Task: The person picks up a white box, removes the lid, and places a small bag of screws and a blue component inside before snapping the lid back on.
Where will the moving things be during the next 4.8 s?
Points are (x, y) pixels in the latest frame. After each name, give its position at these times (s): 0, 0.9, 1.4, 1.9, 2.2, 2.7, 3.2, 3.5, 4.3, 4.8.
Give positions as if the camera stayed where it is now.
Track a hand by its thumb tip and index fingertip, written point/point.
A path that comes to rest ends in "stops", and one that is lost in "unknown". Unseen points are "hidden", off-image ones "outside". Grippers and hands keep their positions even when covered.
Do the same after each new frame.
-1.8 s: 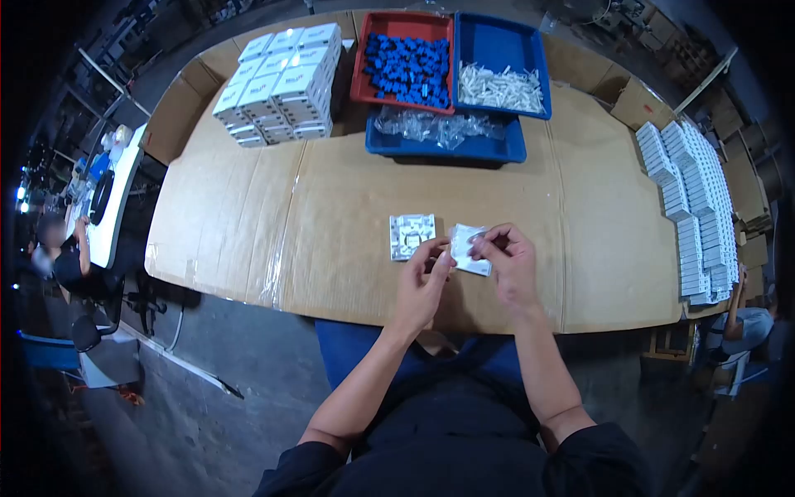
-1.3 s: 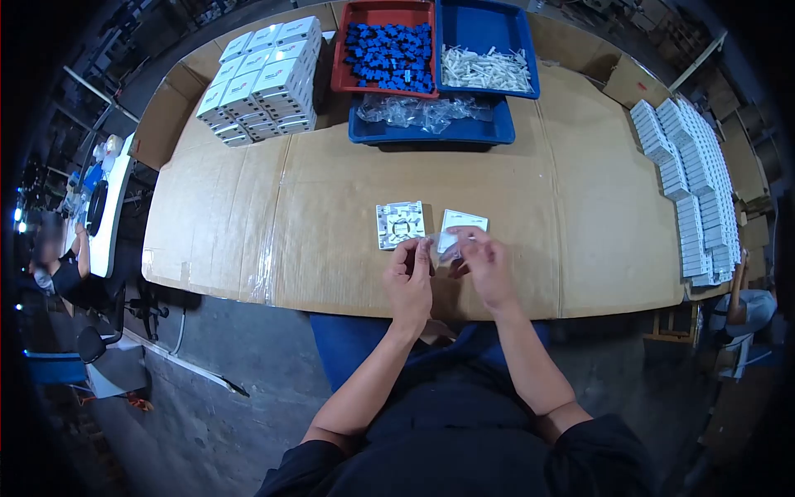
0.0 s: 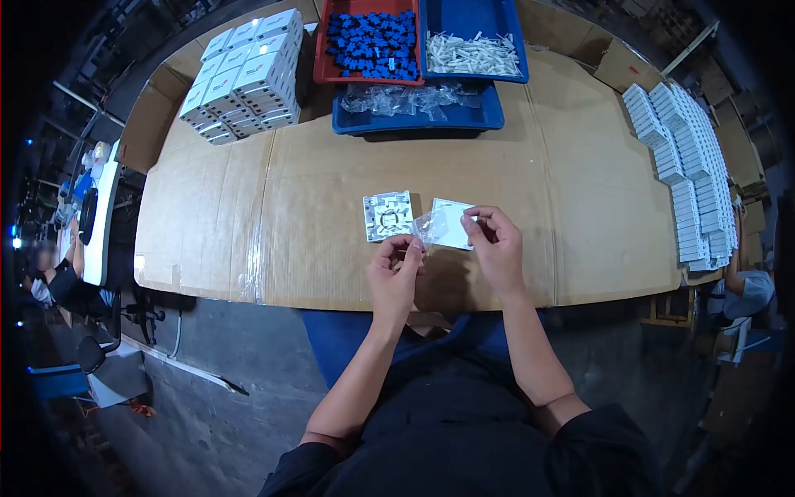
small clear plastic bag: (434, 227) (422, 229) (419, 246) (419, 246) (416, 256) (420, 260) (424, 260) (424, 264) (423, 273) (421, 266)
left hand: (415, 243)/(419, 243) (422, 250)/(418, 245) (403, 232)/(414, 236) (407, 238)/(406, 231) (430, 272)/(416, 224) (431, 273)/(427, 238) (433, 270)/(431, 238) (438, 273)/(434, 244) (416, 247)/(447, 259) (402, 245)/(440, 256)
right hand: (464, 219)/(462, 219) (434, 238)/(434, 235) (437, 247)/(437, 238) (433, 243)/(428, 244) (434, 247)/(429, 250) (439, 257)/(432, 252) (451, 246)/(437, 248) (452, 247)/(431, 238) (475, 161)/(474, 160) (517, 41)/(512, 40)

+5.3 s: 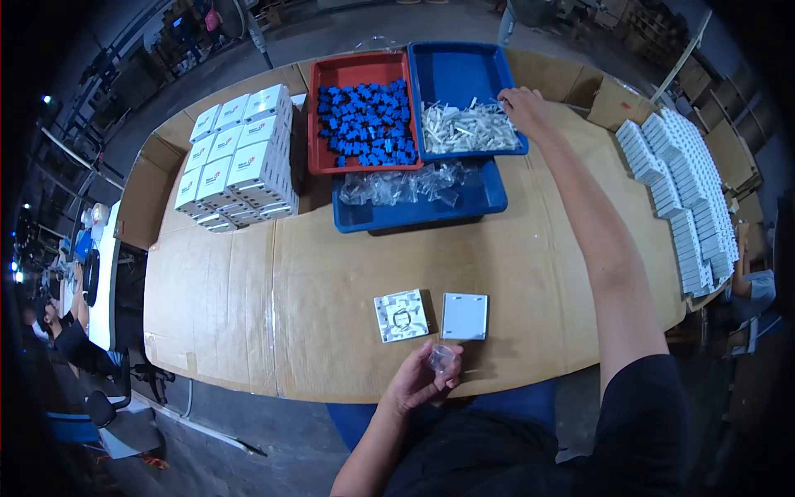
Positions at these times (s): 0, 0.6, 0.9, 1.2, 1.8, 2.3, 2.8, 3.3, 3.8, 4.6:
small metal screw: hidden (484, 281) (467, 349) hidden hidden hidden hidden hidden hidden hidden
white plastic wall plug: hidden hidden hidden hidden hidden hidden hidden (519, 118) (513, 264) hidden
left hand: (425, 340)/(459, 351) (426, 340)/(462, 348) (435, 340)/(465, 346) (438, 347)/(461, 352) (433, 354)/(455, 356) (429, 340)/(464, 348) (430, 341)/(464, 346) (428, 340)/(464, 343) (428, 339)/(463, 341) (438, 349)/(461, 351)
right hand: (506, 104)/(498, 98) (488, 283)/(486, 272) (477, 349)/(475, 342) (470, 359)/(459, 354) (441, 364)/(434, 352) (481, 274)/(472, 275) (522, 132)/(518, 122) (520, 116)/(521, 109) (520, 262)/(515, 253) (461, 362)/(455, 358)

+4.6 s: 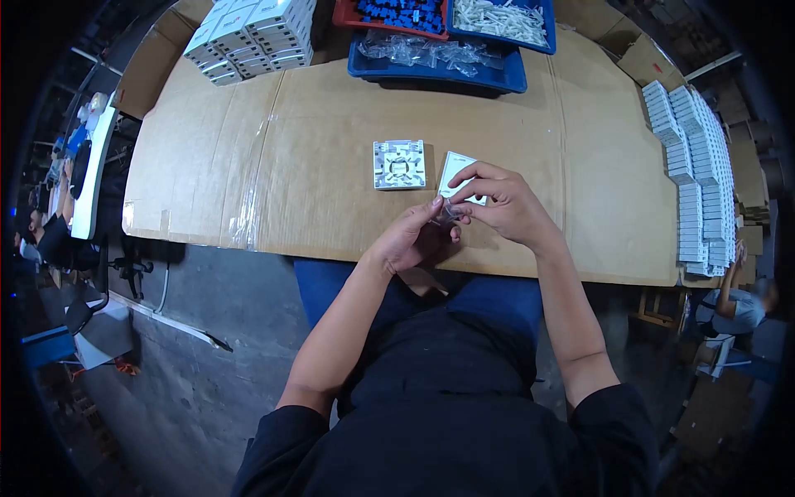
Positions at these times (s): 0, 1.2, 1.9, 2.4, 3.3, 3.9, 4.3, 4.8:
left hand: (436, 195)/(461, 207) (430, 201)/(453, 205) (421, 183)/(465, 196) (426, 176)/(467, 193) (428, 183)/(467, 196) (431, 188)/(461, 200) (433, 193)/(457, 206) (436, 194)/(459, 205)
right hand: (461, 211)/(456, 204) (437, 205)/(428, 208) (527, 8)/(526, 9) (514, 2)/(521, 8) (470, 135)/(465, 135) (460, 195)/(455, 189) (456, 206)/(447, 204) (455, 198)/(445, 203)

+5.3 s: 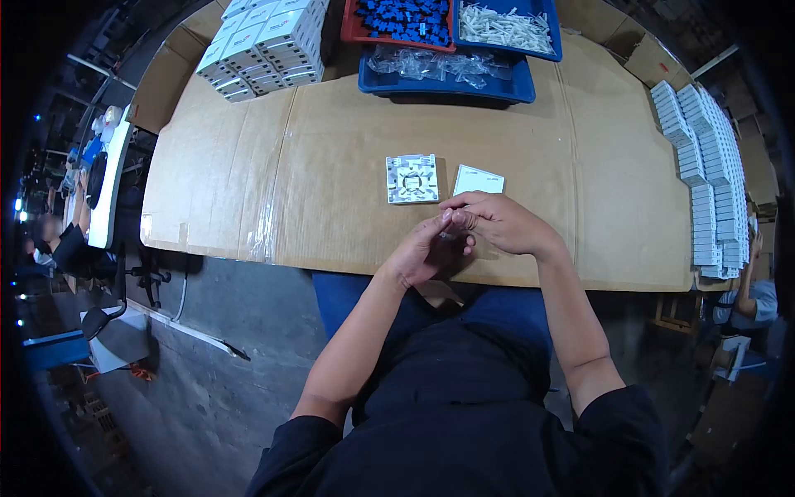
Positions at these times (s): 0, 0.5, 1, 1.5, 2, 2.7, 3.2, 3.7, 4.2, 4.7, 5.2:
small clear plastic bag: (456, 226) (454, 224) (455, 223) (456, 225) (455, 224) (456, 228) (453, 231) (458, 225) (461, 221) (464, 219) (487, 219)
white plastic wall plug: hidden hidden (541, 51) (562, 50) (526, 118) (460, 217) hidden hidden hidden hidden hidden
left hand: (450, 211)/(463, 220) (438, 203)/(476, 215) (442, 203)/(479, 213) (442, 203)/(480, 214) (439, 203)/(476, 211) (449, 209)/(474, 218) (443, 210)/(465, 217) (445, 206)/(478, 216) (451, 203)/(482, 211) (454, 203)/(483, 211) (479, 198)/(505, 207)
right hand: (455, 217)/(443, 215) (496, 137)/(487, 143) (539, 49)/(545, 48) (551, 43)/(553, 43) (534, 118)/(532, 113) (473, 220)/(469, 214) (455, 214)/(436, 214) (481, 151)/(471, 153) (502, 15)/(499, 12) (515, 19)/(514, 15) (600, 70)/(593, 61)

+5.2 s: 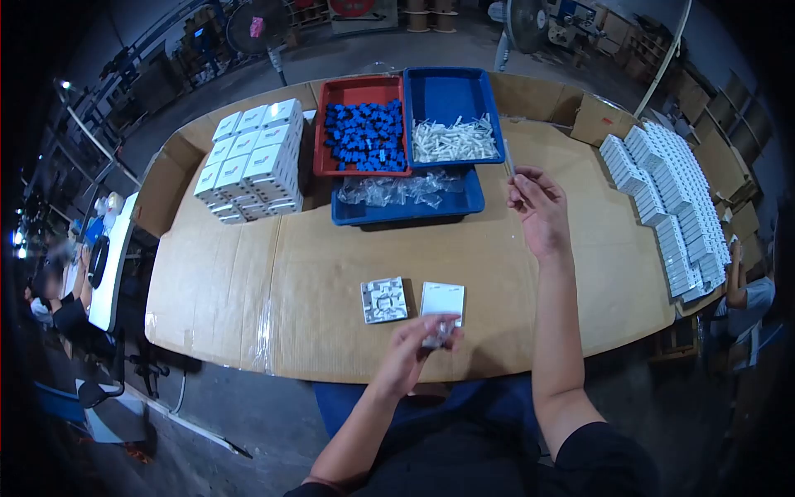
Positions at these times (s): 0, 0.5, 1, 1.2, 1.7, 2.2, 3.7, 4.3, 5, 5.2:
small clear plastic bag: (439, 333) (427, 297) (442, 327) (443, 326) (448, 330) (446, 318) (404, 304) (413, 309) (409, 308) (405, 304)
thin translucent sleeve tube: (509, 163) (468, 257) hidden hidden hidden hidden hidden hidden hidden hidden
left hand: (428, 319)/(455, 319) (403, 279)/(444, 269) (432, 310)/(457, 314) (432, 309)/(454, 311) (434, 312)/(462, 319) (447, 316)/(462, 316) (387, 301)/(386, 293) (404, 305)/(404, 295) (402, 301)/(403, 296) (369, 292)/(395, 290)
right hand: (522, 179)/(517, 171) (494, 259)/(494, 245) (460, 321)/(455, 312) (456, 320)/(453, 313) (454, 326)/(449, 323) (455, 310)/(452, 296) (421, 294)/(418, 287) (426, 295)/(425, 287) (416, 299)/(414, 294) (421, 295)/(419, 291)

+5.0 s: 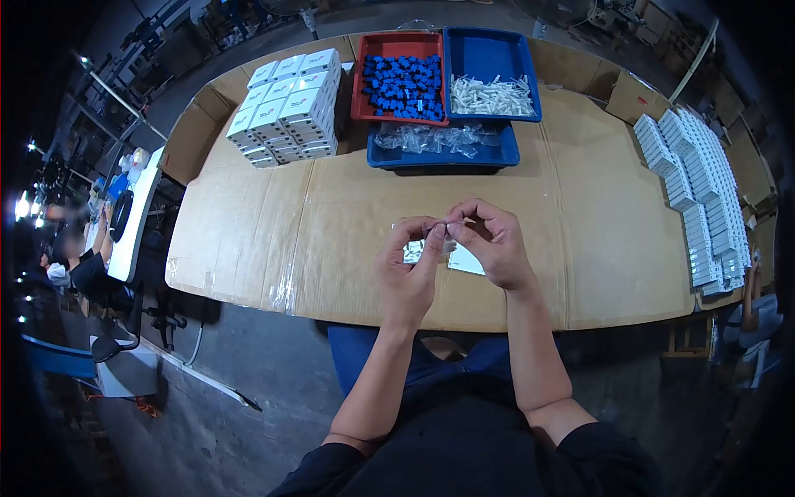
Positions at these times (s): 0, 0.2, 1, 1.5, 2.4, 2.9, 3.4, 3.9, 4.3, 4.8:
small clear plastic bag: (445, 237) (441, 234) (452, 222) (444, 226) (431, 226) (420, 238) (414, 248) stops
left hand: (438, 230)/(440, 226) (406, 217)/(431, 220) (426, 225)/(430, 216) (422, 229)/(421, 221) (429, 238)/(417, 208) (414, 244)/(416, 228) (403, 249)/(400, 242) (401, 257)/(399, 247) (404, 267)/(399, 250) (404, 269)/(406, 246)
right hand: (452, 228)/(450, 224) (458, 225)/(456, 222) (480, 216)/(461, 202) (443, 234)/(441, 194) (446, 227)/(437, 210) (438, 237)/(434, 226) (426, 245)/(424, 236) (423, 243)/(424, 238) (428, 247)/(426, 243) (429, 245)/(429, 242)

